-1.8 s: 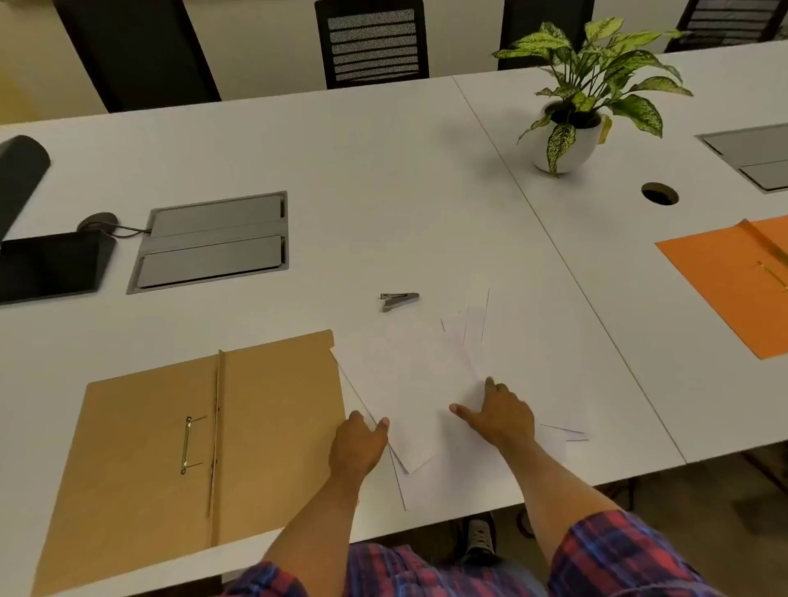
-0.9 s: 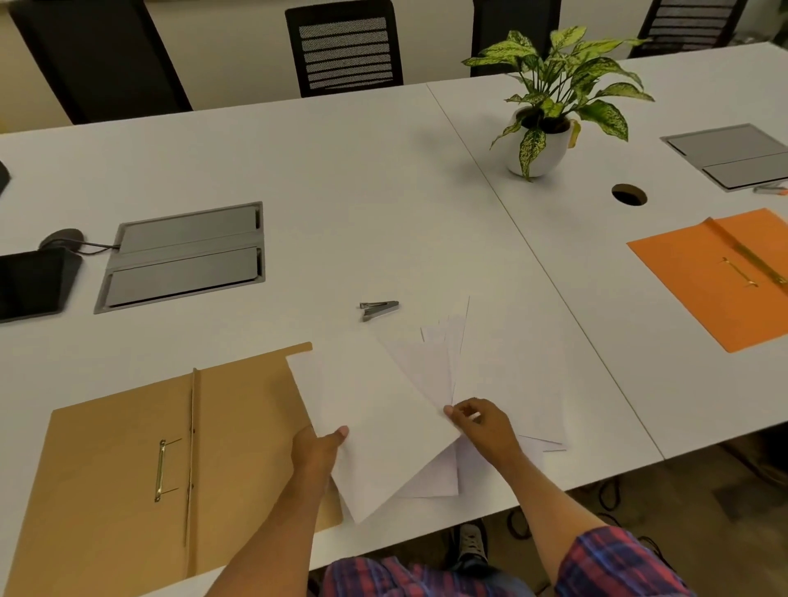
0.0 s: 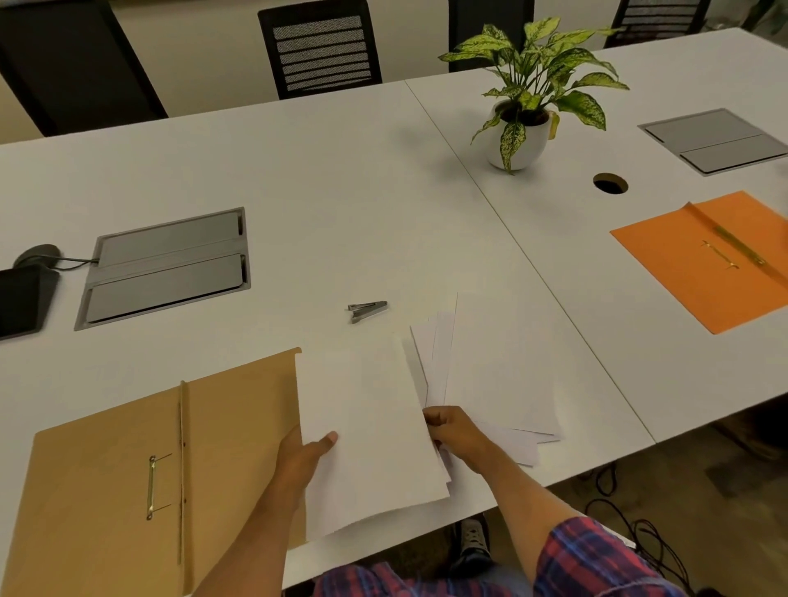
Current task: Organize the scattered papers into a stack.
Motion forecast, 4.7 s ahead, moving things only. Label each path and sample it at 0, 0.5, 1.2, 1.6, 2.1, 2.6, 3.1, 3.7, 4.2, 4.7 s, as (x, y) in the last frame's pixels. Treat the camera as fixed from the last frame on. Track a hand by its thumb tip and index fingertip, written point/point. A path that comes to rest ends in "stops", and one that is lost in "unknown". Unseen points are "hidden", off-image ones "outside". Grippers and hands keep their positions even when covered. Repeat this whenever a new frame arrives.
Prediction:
stack of white papers: (369, 437) (348, 439) (351, 439) (354, 437) (354, 431) (347, 440) (336, 445) (314, 449) (286, 460) (292, 451)
loose white paper sheets: (489, 379) (489, 379) (490, 379) (485, 375) (435, 379) (429, 379) (401, 388) (423, 382) stops
left hand: (335, 431)/(311, 417) (321, 438)/(268, 405) (324, 440)/(279, 406) (324, 436)/(310, 405) (327, 424)/(331, 410) (319, 438)/(327, 422) (308, 401)/(325, 420) (280, 440)/(275, 423) (241, 449)/(232, 410) (249, 438)/(202, 394)
right hand: (418, 430)/(408, 429) (448, 422)/(470, 392) (443, 431)/(466, 395) (467, 398)/(469, 405) (420, 400)/(417, 389) (417, 475)/(413, 443) (356, 459)/(346, 448) (395, 435)/(409, 394) (397, 444)/(406, 399) (422, 429)/(407, 388)

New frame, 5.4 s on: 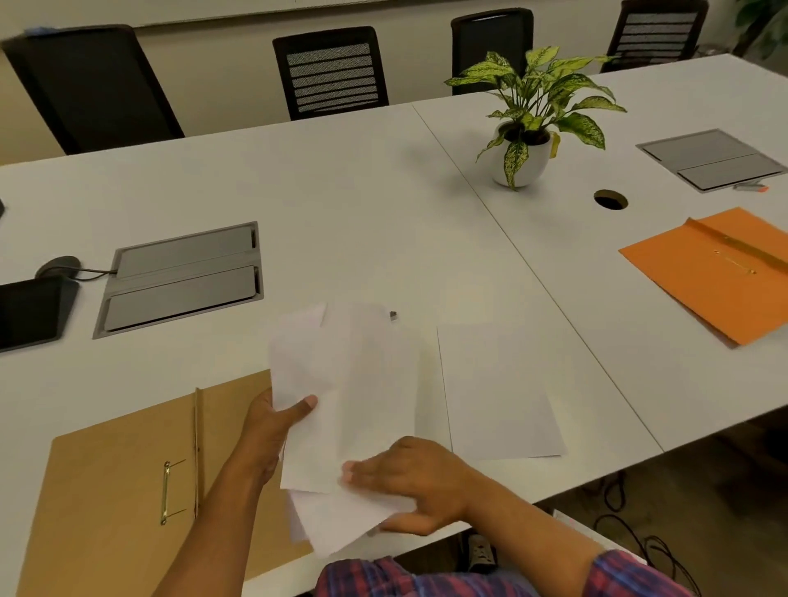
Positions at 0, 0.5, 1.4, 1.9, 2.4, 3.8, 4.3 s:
stack of white papers: (347, 416) (371, 389) (391, 423) (383, 418) (371, 393) (367, 391) (379, 386)
left hand: (318, 396)/(313, 387) (330, 397)/(312, 356) (347, 417)/(342, 396) (316, 416)/(334, 403) (313, 396)/(315, 384) (337, 375)/(298, 329) (329, 391)/(320, 357)
right hand: (376, 505)/(352, 465) (406, 372)/(412, 334) (415, 413)/(419, 385) (454, 427)/(464, 404) (483, 455)/(473, 416) (416, 383)/(455, 326) (403, 379)/(409, 350)

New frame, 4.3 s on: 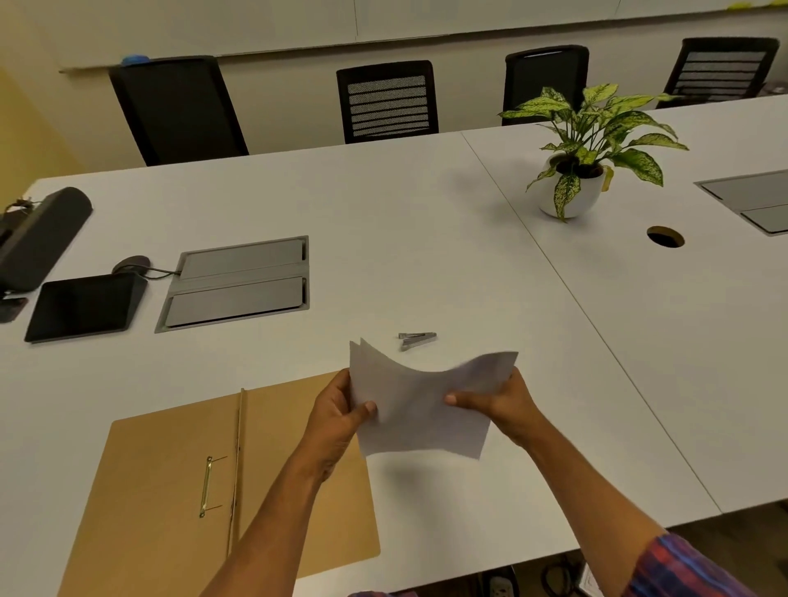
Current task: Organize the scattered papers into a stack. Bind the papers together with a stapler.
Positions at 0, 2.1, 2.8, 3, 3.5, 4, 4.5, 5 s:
small metal stapler: hidden hidden (522, 318) (474, 301) (391, 356) (388, 356) (380, 355) (379, 354)
stack of white papers: (425, 406) (404, 405) (425, 399) (430, 400) (433, 407) stops
left hand: (376, 406)/(368, 371) (342, 389)/(344, 376) (367, 380)/(373, 374) (376, 380)/(382, 380) (380, 382)/(387, 372) stops
right hand: (450, 402)/(458, 374) (448, 383)/(455, 387) (531, 292)/(498, 290) (467, 305)/(451, 304) (414, 375)/(401, 347) (424, 364)/(414, 349) (402, 343)/(398, 342) (393, 347)/(390, 338)

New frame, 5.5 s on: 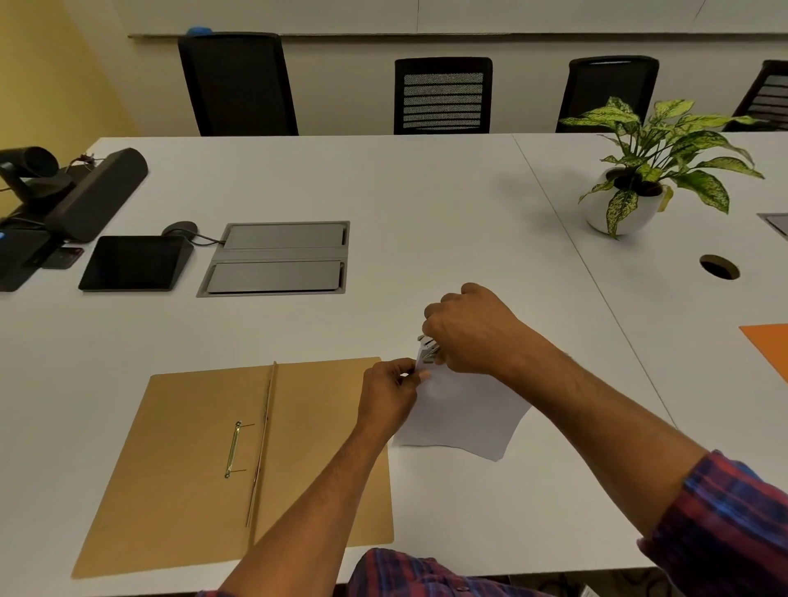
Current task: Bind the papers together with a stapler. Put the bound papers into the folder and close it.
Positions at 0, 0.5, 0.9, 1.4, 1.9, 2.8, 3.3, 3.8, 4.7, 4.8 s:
brown cardboard folder: (252, 458) (252, 458) (252, 458) (252, 458) (252, 458) (252, 458) (252, 458) (267, 457) (334, 444) (335, 445)
small metal stapler: (428, 348) (442, 338) (429, 353) (435, 353) (441, 354) (535, 433) (534, 451) stops
stack of white papers: (465, 404) (467, 400) (469, 400) (466, 398) (462, 409) (363, 446) (350, 448) (346, 441) (401, 431) (402, 431)
left hand: (423, 372)/(425, 369) (420, 371)/(425, 370) (425, 367)/(429, 365) (439, 363)/(434, 346) (444, 362)/(440, 346) (310, 393)/(326, 383) (268, 448)/(249, 425) (277, 461)/(277, 456) (280, 474)/(264, 453) (250, 492)/(213, 484)
right hand: (440, 342)/(442, 336) (441, 342)/(447, 329) (435, 344)/(448, 341) (436, 350)/(452, 341) (450, 349)/(460, 344) (537, 431)/(541, 447) (461, 444)/(475, 424) (391, 470)/(410, 444) (444, 479)/(430, 436) (435, 496)/(431, 439)

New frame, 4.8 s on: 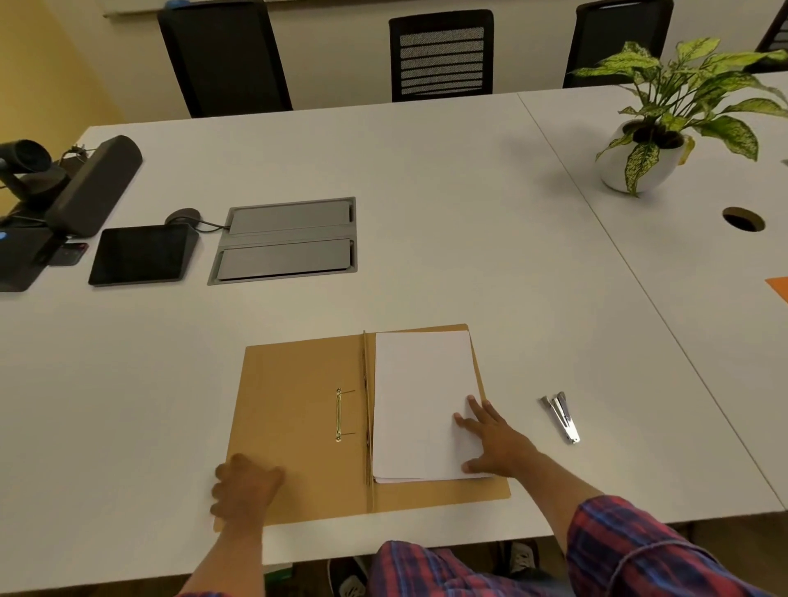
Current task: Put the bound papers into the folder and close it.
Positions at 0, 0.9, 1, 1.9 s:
brown cardboard folder: (362, 422) (363, 417) (365, 416) (434, 402)
left hand: (283, 472)/(246, 467) (229, 436)/(221, 459) (241, 427)/(234, 451) (444, 435)/(424, 407)
right hand: (466, 466)/(458, 411) (406, 480)/(401, 432) (404, 472)/(400, 431) (526, 403)/(509, 401)

